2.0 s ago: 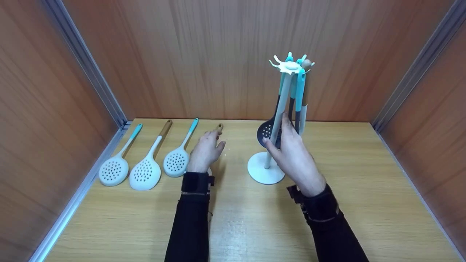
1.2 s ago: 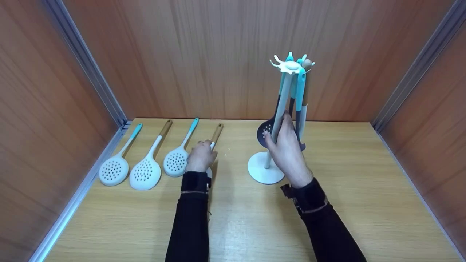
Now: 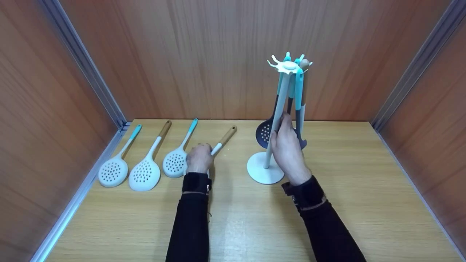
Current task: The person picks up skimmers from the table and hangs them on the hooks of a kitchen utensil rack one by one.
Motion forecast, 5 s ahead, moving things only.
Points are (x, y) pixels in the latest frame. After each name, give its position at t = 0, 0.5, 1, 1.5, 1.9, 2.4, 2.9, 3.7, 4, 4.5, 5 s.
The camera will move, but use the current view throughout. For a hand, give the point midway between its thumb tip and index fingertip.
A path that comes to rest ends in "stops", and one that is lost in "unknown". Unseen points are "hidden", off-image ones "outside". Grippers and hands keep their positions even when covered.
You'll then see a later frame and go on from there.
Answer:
white ladle with wooden handle: (213, 152) (215, 146) (217, 140) (217, 135) (219, 133) (222, 128) (227, 124) (230, 118) (231, 117) (235, 114) (240, 112)
left hand: (208, 155) (210, 148) (212, 143) (213, 138) (214, 136) (217, 133) (222, 128) (225, 121) (226, 120) (229, 117) (234, 115)

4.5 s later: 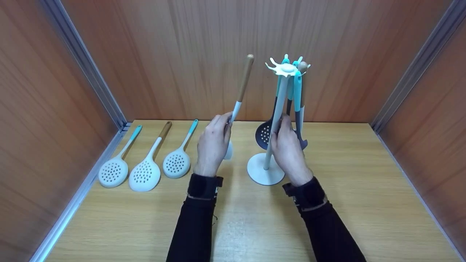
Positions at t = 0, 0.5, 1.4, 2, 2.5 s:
white ladle with wooden handle: (234, 116) (238, 114) (248, 113) stops
left hand: (228, 119) (233, 117) (242, 117) stops

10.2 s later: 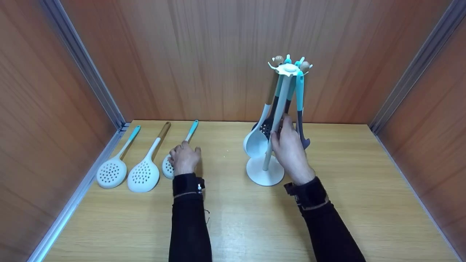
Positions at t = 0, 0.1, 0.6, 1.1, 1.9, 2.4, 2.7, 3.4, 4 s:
white skimmer with turquoise handle: (182, 148) (183, 149) (197, 153) (200, 155) (199, 148) (200, 143) (202, 140) (205, 132) (208, 126)
left hand: (188, 146) (189, 146) (192, 152) (194, 155) (195, 149) (196, 142) (198, 139) (203, 131) (206, 126)

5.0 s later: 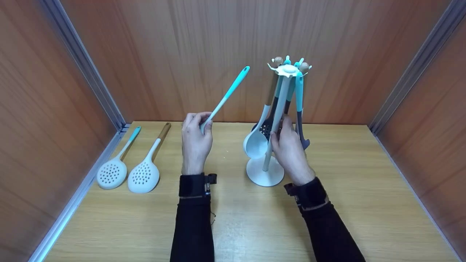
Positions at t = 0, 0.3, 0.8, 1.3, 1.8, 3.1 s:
white skimmer with turquoise handle: (211, 117) (212, 115) (213, 114) (216, 113) (217, 112) (227, 112)
left hand: (208, 118) (208, 117) (210, 116) (212, 115) (213, 115) (223, 117)

